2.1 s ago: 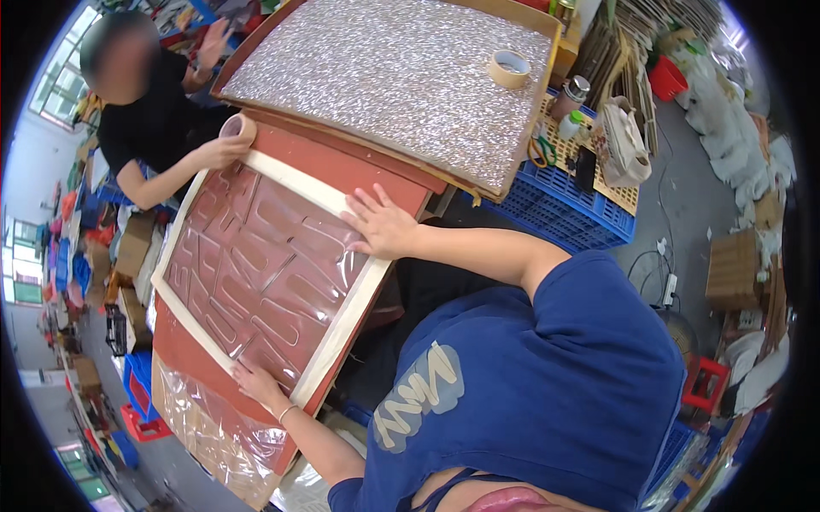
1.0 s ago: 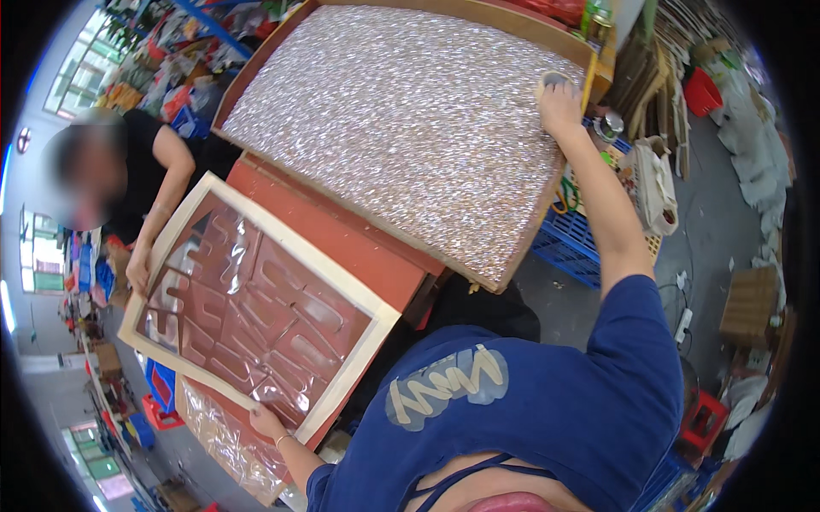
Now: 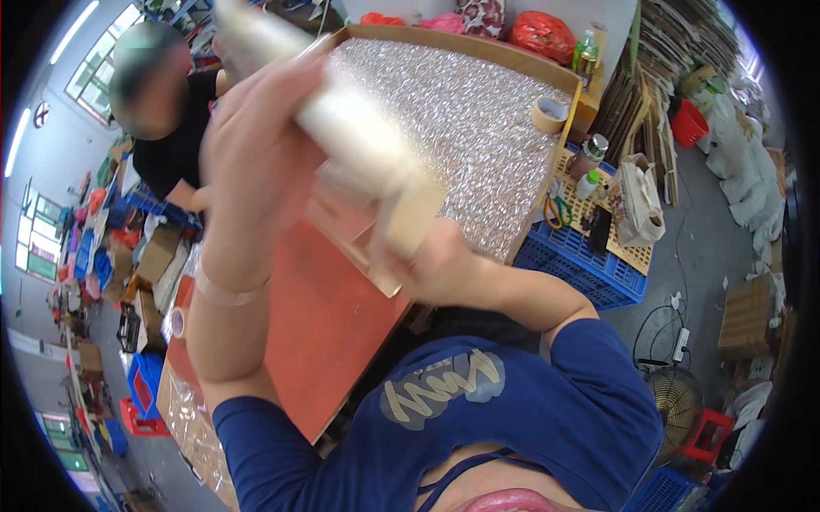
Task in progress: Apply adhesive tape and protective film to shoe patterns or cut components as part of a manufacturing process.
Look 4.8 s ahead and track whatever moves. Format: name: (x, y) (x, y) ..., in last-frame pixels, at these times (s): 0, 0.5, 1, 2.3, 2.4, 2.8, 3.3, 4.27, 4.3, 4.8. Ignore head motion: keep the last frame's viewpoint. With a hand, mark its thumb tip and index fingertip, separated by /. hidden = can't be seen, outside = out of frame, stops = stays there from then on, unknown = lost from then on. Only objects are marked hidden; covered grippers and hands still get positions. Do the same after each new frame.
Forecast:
clear stencil sheet with cream taped border: (352, 154) (403, 108) (418, 127) (419, 138) stops
roll of beige masking tape: (550, 115) (550, 115) (554, 114) (469, 106) (454, 113) (463, 72) (423, 80) (409, 71) (407, 71) (407, 98)
left hand: (276, 59)/(326, 64) (452, 183)/(431, 147) (459, 200)/(439, 160) (454, 210)/(439, 167) (456, 210)/(440, 166) (458, 217)/(443, 170) (458, 216)/(444, 172) (462, 213)/(450, 168) (463, 213)/(451, 167) (454, 214)/(441, 169)
right hand: (379, 253)/(381, 244) (508, 106)/(520, 110) (544, 125)/(555, 126) (478, 101)/(485, 107) (464, 111)/(470, 112) (465, 86)/(473, 88) (419, 97)/(433, 94) (401, 93)/(415, 91) (403, 90)/(418, 89) (402, 121)/(420, 117)

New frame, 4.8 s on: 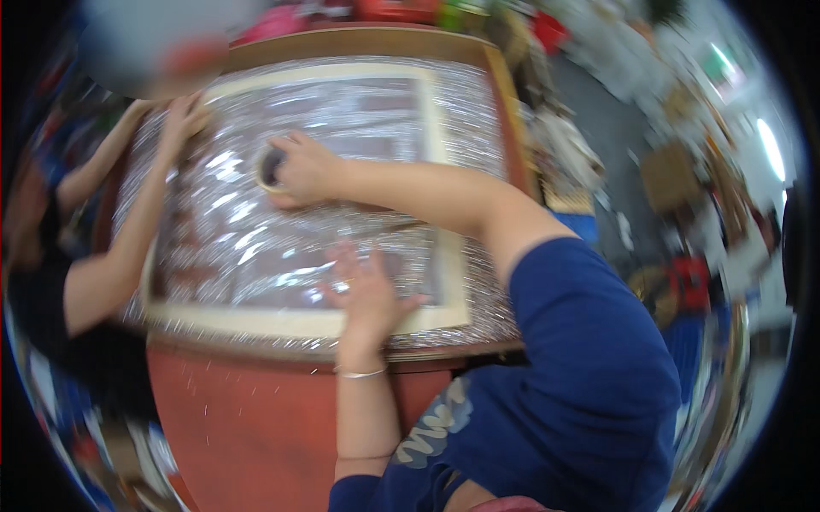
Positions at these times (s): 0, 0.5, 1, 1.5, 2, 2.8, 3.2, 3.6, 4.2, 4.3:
roll of beige masking tape: (274, 170) (350, 167) hidden hidden hidden hidden hidden hidden hidden hidden
left hand: (424, 302)/(370, 249) (398, 303)/(355, 240) unknown
right hand: (277, 201)/(295, 180) (340, 203)/(358, 186) (378, 138)/(386, 102) (372, 127)/(374, 101) (377, 123)/(382, 98) (371, 124)/(378, 98) stops

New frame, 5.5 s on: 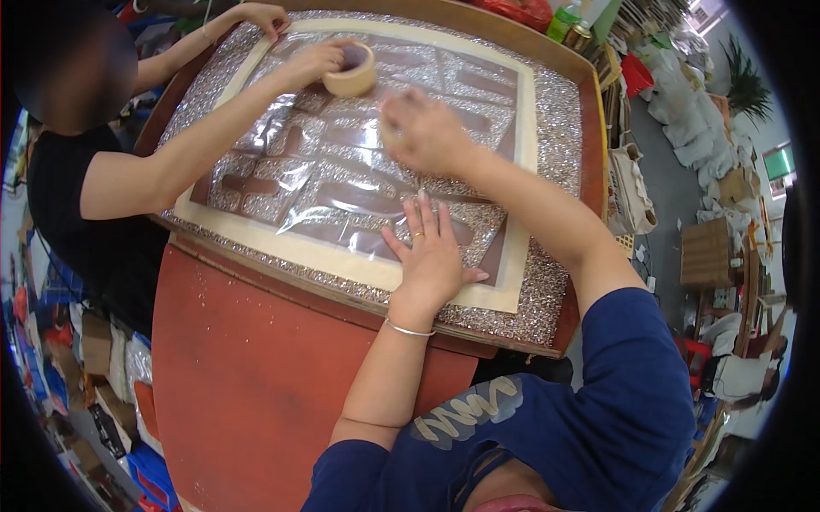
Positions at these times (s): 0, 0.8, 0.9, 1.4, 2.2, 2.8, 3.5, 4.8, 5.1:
roll of beige masking tape: (402, 125) (329, 158) (321, 169) (298, 200) (287, 199) (320, 169) (486, 184) (424, 184) (444, 229)
left hand: (480, 279)/(435, 209) (489, 272)/(442, 202) (491, 271)/(444, 206) (488, 273)/(446, 206) (488, 271)/(450, 201) (491, 281)/(466, 211) (480, 282)/(440, 205) (380, 253)/(347, 205) (373, 259)/(336, 205)
right hand: (394, 151)/(381, 116) (338, 169)/(309, 135) (330, 195)/(292, 171) (319, 225)/(272, 205) (308, 224)/(260, 212) (323, 191)/(295, 159) (489, 208)/(471, 168) (415, 231)/(397, 196) (436, 271)/(409, 246)

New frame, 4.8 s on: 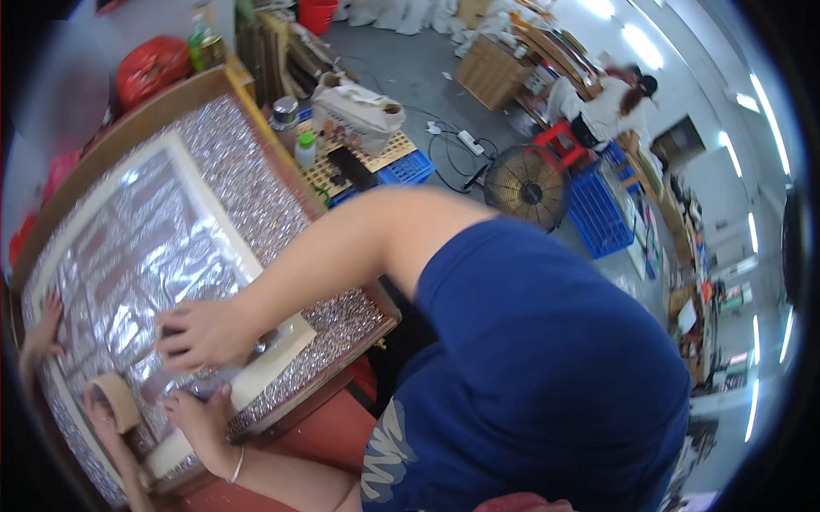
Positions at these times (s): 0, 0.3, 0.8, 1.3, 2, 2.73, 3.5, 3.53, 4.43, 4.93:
roll of beige masking tape: (177, 338) (221, 345) (218, 349) (204, 355) (221, 322) (167, 265) (176, 352) (170, 365) (123, 311) (105, 333)
left hand: (224, 395)/(175, 391) (227, 402)/(173, 396) (223, 401)/(169, 396) (226, 412)/(173, 405) (237, 387)/(184, 388) (249, 357)/(226, 350) (267, 333)/(245, 317) (268, 333)/(248, 318) (284, 331)/(249, 323) (293, 323)/(269, 321)
right hand: (210, 368)/(172, 368) (253, 374)/(215, 385) (252, 376)/(217, 394) (242, 381)/(207, 396) (254, 325)/(215, 347) (193, 276)/(148, 276) (208, 349)/(170, 375) (201, 362)/(163, 386) (140, 322)/(108, 318) (125, 352)/(99, 348)

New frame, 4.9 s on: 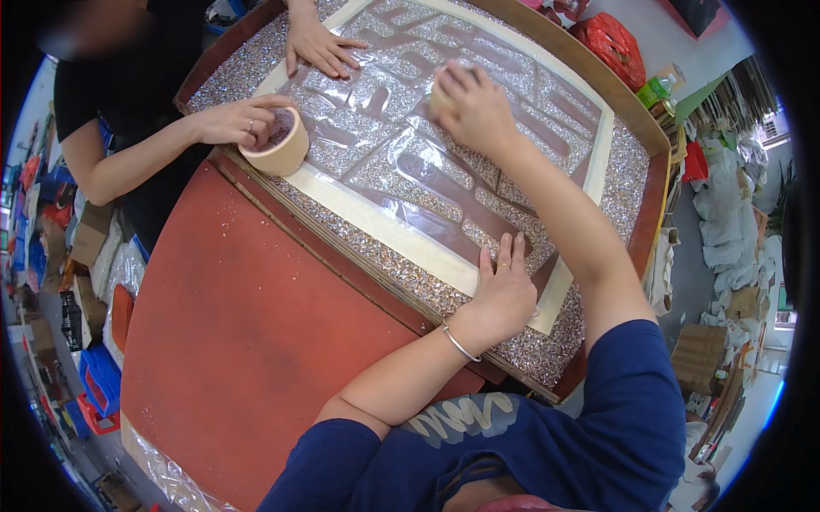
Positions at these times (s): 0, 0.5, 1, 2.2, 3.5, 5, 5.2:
clear stencil sheet with cream taped border: (442, 141) (442, 141) (442, 141) (442, 141) (442, 141) (556, 71) (634, 41)
roll of beige masking tape: (448, 96) (496, 63) (487, 45) (569, 105) (526, 264) (621, 224) (621, 224)
left hand: (527, 310)/(517, 283) (529, 311)/(516, 283) (529, 314)/(514, 261) (525, 308)/(510, 262) (461, 263)/(443, 203) unknown
right hand: (434, 124)/(428, 89) (477, 76)/(474, 51) (456, 60)/(462, 33) (556, 114)/(567, 90) (528, 282)/(518, 245) unknown

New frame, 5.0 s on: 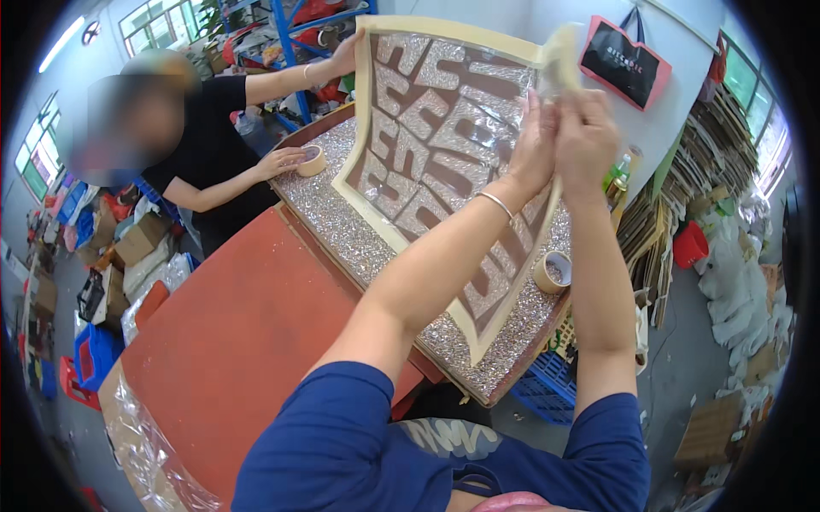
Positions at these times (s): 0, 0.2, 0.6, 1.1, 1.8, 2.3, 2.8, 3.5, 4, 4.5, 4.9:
clear stencil sheet with cream taped border: (451, 160) (472, 130) (393, 100) (269, 273) (255, 364) (249, 363) (263, 354) (269, 337) (254, 372) (261, 366) (267, 368)
left hand: (505, 83)/(474, 73) (537, 79)/(525, 62) (541, 133)/(498, 113) (208, 301)/(256, 263) (217, 461)/(232, 440) (234, 478)/(241, 459) (250, 467)/(257, 465) (255, 474)/(254, 476) (253, 482)/(243, 472) (308, 471)/(299, 449) (310, 465)/(302, 450)
right hand: (551, 90)/(548, 90) (598, 86)/(592, 82) (579, 132)/(583, 118) (272, 439)/(245, 450) (266, 475)/(246, 466) (250, 462)/(248, 454) (253, 448)/(260, 447) (255, 372)/(259, 369) (313, 459)/(291, 442) (296, 432)/(296, 430) (286, 428)/(282, 422)

